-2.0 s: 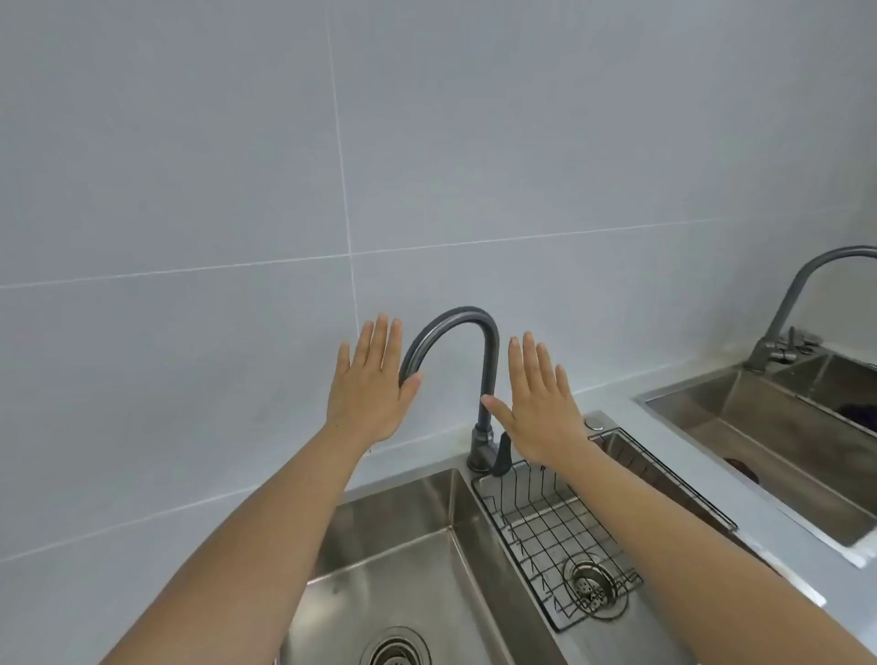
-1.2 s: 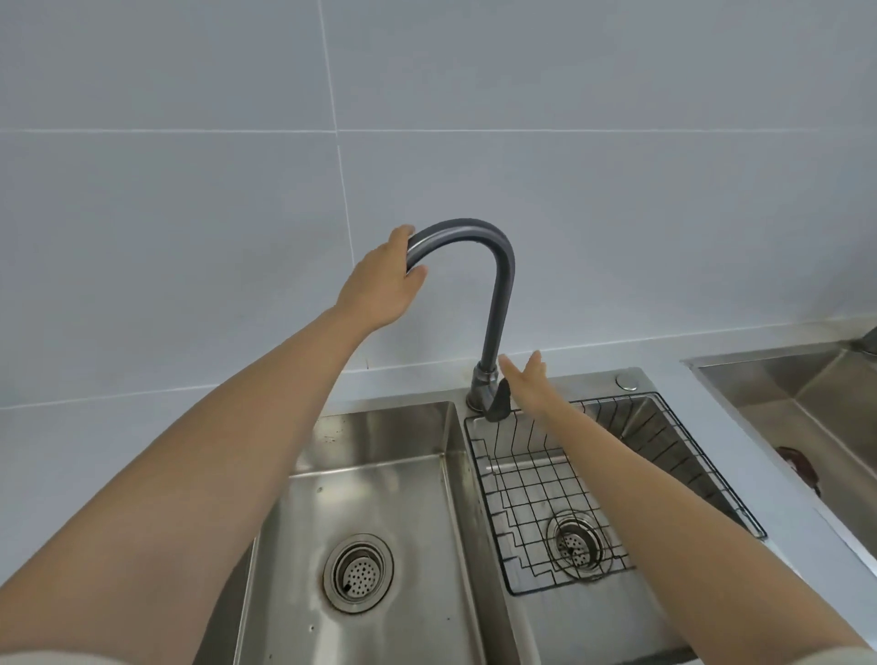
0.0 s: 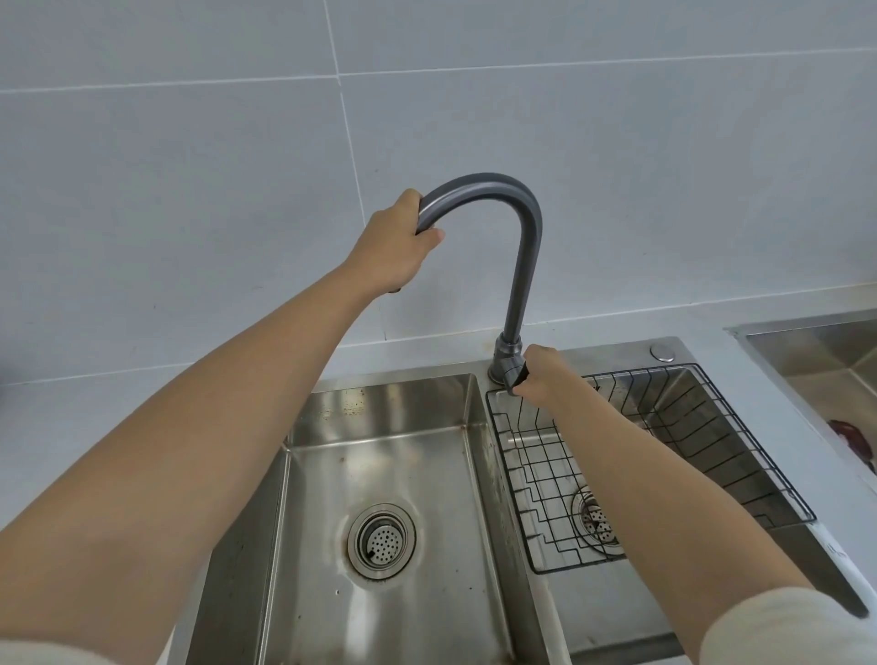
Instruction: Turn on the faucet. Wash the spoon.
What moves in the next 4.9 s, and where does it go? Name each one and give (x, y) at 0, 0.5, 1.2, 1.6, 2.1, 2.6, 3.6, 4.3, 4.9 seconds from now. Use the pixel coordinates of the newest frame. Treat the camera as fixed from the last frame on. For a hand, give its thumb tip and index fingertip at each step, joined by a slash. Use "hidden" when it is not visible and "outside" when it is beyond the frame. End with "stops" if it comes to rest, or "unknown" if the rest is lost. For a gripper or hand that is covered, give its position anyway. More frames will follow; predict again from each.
twisted metal bar spoon with fork end: hidden hidden hidden hidden hidden (43, 656) (83, 620) (233, 518) (379, 474)
left hand: (441, 222)/(428, 223) (441, 222)/(428, 223) (440, 222)/(427, 220) (434, 231)/(406, 184) (228, 430)/(183, 376) (6, 606)/outside (76, 616)/(88, 622) (236, 519)/(243, 537) (371, 482)/(381, 489)
right hand: (524, 359)/(520, 360) (526, 367)/(523, 365) (529, 366)/(521, 364) (516, 351)/(508, 363) (360, 391)/(402, 335) (140, 527)/(172, 442) (112, 583)/(85, 588) (253, 499)/(236, 503) (381, 422)/(399, 418)

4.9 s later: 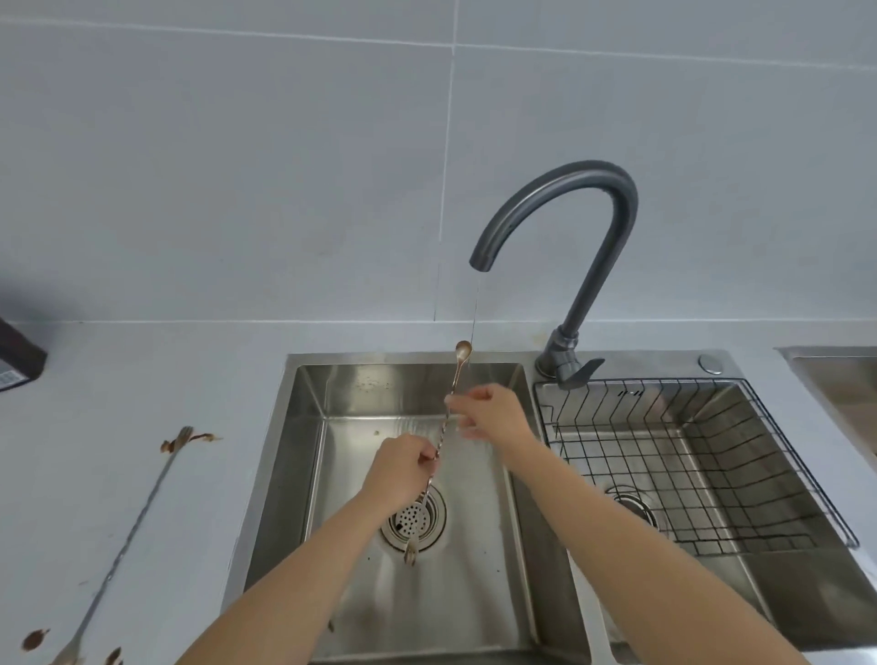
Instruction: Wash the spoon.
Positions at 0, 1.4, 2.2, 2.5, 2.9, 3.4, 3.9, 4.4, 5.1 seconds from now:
twisted metal bar spoon with fork end: (438, 450) (442, 414) (451, 390) (447, 399) (438, 421) (440, 415) (444, 391) (466, 349) (510, 310)
left hand: (427, 457)/(435, 465) (434, 428)/(434, 442) (452, 399)/(445, 401) (446, 416)/(441, 416) (440, 439)/(435, 442) (439, 434)/(434, 440) (445, 407)/(439, 417) (461, 361)/(462, 366) (480, 331)/(482, 326)
right hand: (445, 399)/(460, 398) (463, 327)/(461, 338) (461, 339)/(462, 341) (463, 345)/(463, 335) (473, 316)/(465, 334) (460, 328)/(461, 319) (458, 324)/(454, 330) (473, 316)/(466, 326) (516, 291)/(524, 297)

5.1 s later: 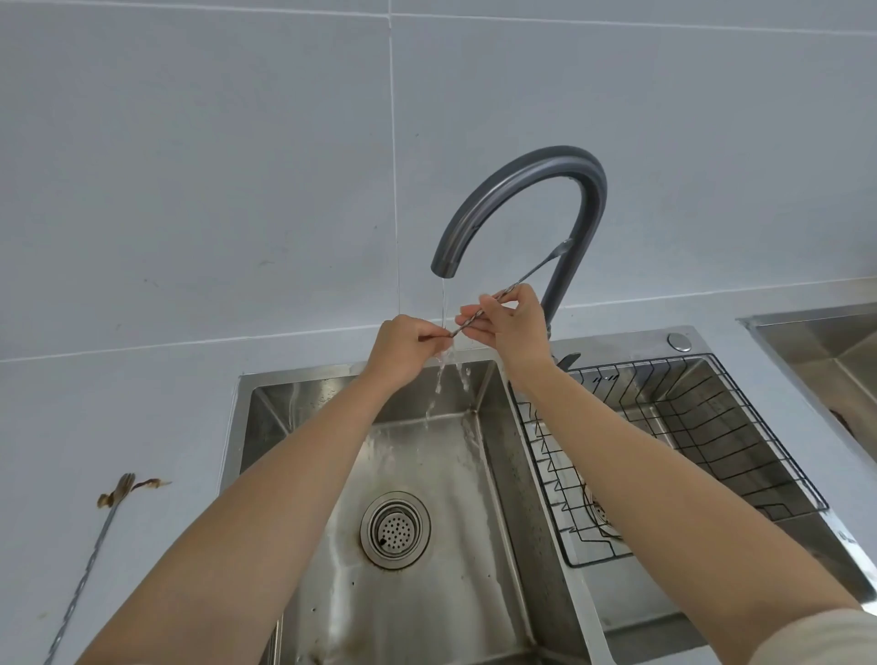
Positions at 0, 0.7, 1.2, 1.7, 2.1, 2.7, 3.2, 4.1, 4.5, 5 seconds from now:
twisted metal bar spoon with fork end: (480, 314) (512, 303) (523, 296) (542, 295) (540, 303) (530, 303) (543, 297) (485, 305) (419, 339) (360, 384)
left hand: (449, 338)/(450, 331) (448, 337)/(452, 344) (439, 334)/(440, 340) (443, 343)/(443, 332) (434, 320)/(443, 330) (457, 336)/(445, 340) (441, 340)/(445, 333) (413, 347)/(421, 356) (353, 394)/(360, 399) (298, 457)/(308, 468)
right hand: (485, 292)/(494, 299) (535, 278)/(533, 281) (550, 275)/(547, 272) (571, 280)/(569, 273) (552, 294)/(560, 289) (546, 296)/(547, 286) (555, 293)/(556, 282) (426, 331)/(447, 315) (425, 320)/(418, 326) (429, 303)/(419, 307)

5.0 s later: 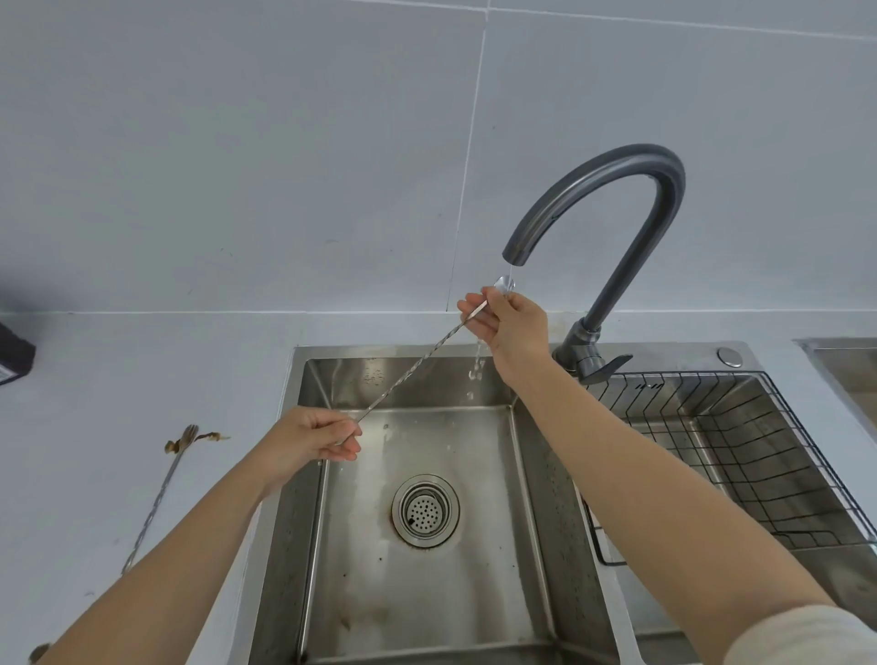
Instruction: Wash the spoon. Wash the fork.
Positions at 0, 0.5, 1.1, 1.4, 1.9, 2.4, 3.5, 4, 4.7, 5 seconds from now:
twisted metal bar spoon with fork end: (421, 361) (447, 402) (509, 486) (506, 522) stops
twisted metal bar spoon with fork end: (141, 535) (141, 535) (141, 535) (141, 535) (141, 535) (141, 535) (138, 548) (165, 514) (436, 442) (462, 433)
left hand: (353, 424)/(363, 435) (414, 492)/(415, 503) (501, 574)/(503, 559) (506, 596)/(507, 598) (522, 595)/(512, 586) (409, 529)/(400, 488) (97, 578)/(114, 565) (127, 540)/(148, 540) (429, 463)/(433, 472) (455, 451)/(461, 458)
right hand: (491, 291)/(482, 293) (476, 323)/(471, 325) (505, 497)/(508, 499) (505, 532)/(505, 533) (512, 537)/(513, 537) (430, 480)/(468, 447) (149, 534)/(152, 533) (171, 487)/(172, 483) (441, 412)/(446, 394) (494, 352)/(503, 336)

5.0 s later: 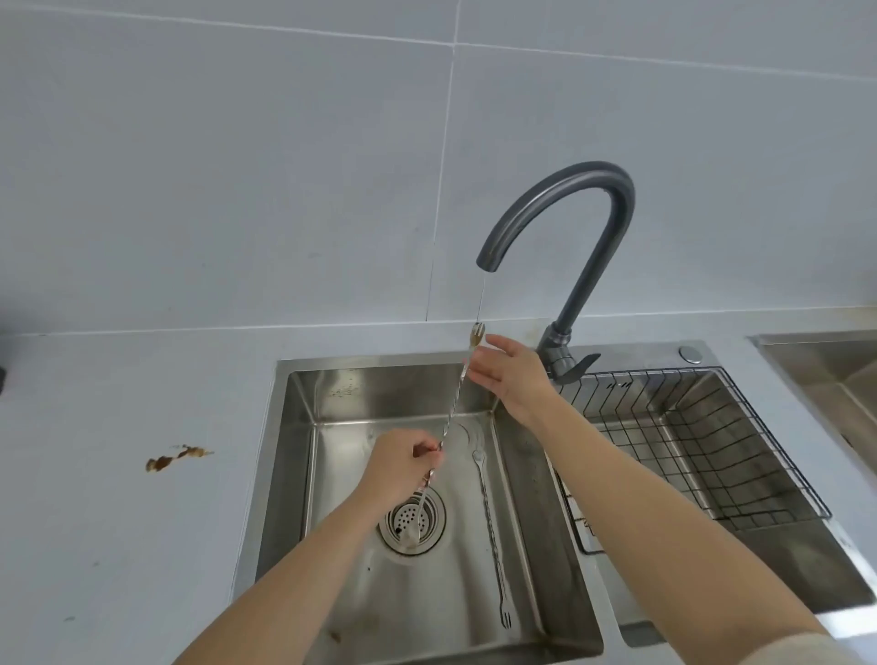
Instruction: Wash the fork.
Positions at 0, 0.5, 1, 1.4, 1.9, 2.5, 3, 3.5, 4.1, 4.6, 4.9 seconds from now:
twisted metal bar spoon with fork end: (445, 435) (442, 426) (444, 424) (441, 417) (441, 406) (456, 362) (468, 337) (484, 327) (531, 293) (552, 286) (575, 284)
left hand: (439, 452)/(445, 457) (437, 446)/(444, 451) (436, 445)/(439, 445) (439, 439)/(439, 438) (443, 424)/(437, 427) (448, 381)/(446, 384) (443, 354)/(451, 367) (454, 349)/(458, 360) (490, 329)/(494, 328) (481, 325)/(482, 333) (482, 337)/(490, 321)
right hand: (472, 355)/(480, 341) (464, 334)/(461, 334) (471, 315)/(465, 329) (467, 324)/(466, 312) (470, 314)/(463, 325) (465, 324)/(465, 322) (472, 315)/(474, 318) (484, 305)/(498, 314) (513, 300)/(520, 297) (537, 291)/(541, 284) (565, 288)/(567, 280)

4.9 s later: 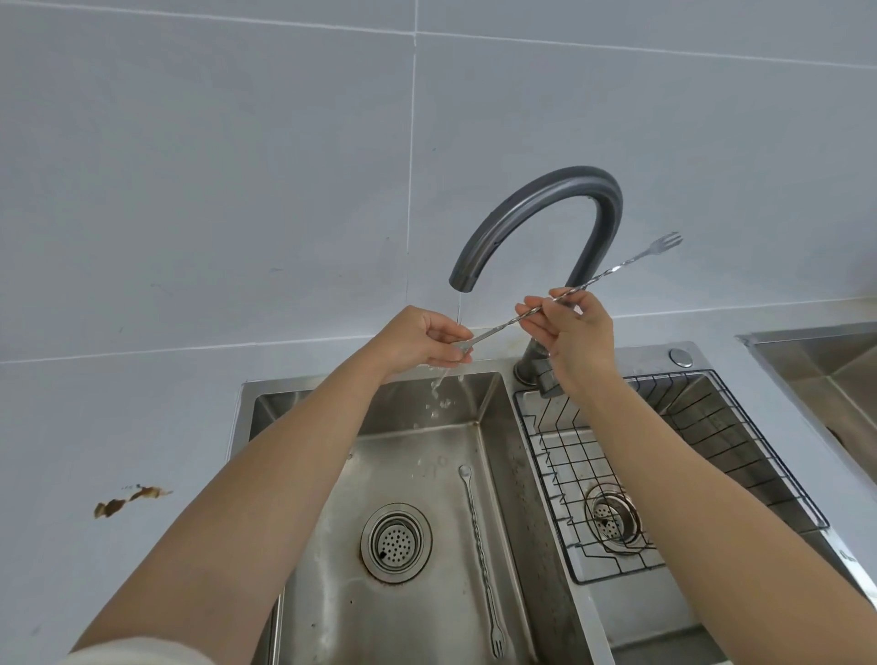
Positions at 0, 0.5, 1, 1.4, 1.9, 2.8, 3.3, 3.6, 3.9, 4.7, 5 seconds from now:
twisted metal bar spoon with fork end: (559, 298) (567, 302) (553, 302) (556, 302) (563, 309) (546, 308) (554, 303) (558, 305) (551, 302) (524, 303) (568, 295)
left hand: (460, 357)/(469, 338) (459, 334)/(469, 344) (469, 345)/(453, 348) (457, 324)/(463, 343) (475, 342)/(473, 339) (471, 335)/(464, 347) (465, 348)/(466, 339) (467, 341)/(474, 335) (455, 344)/(456, 339) (441, 337)/(450, 338) (471, 317)/(468, 338)
right hand: (549, 302)/(551, 295) (556, 306)/(560, 300) (542, 306)/(545, 301) (543, 303)/(547, 298) (560, 303)/(553, 302) (543, 300)/(537, 298) (552, 297)/(547, 294) (560, 296)/(556, 292) (552, 297)/(547, 293) (511, 301)/(515, 285) (554, 292)/(558, 277)

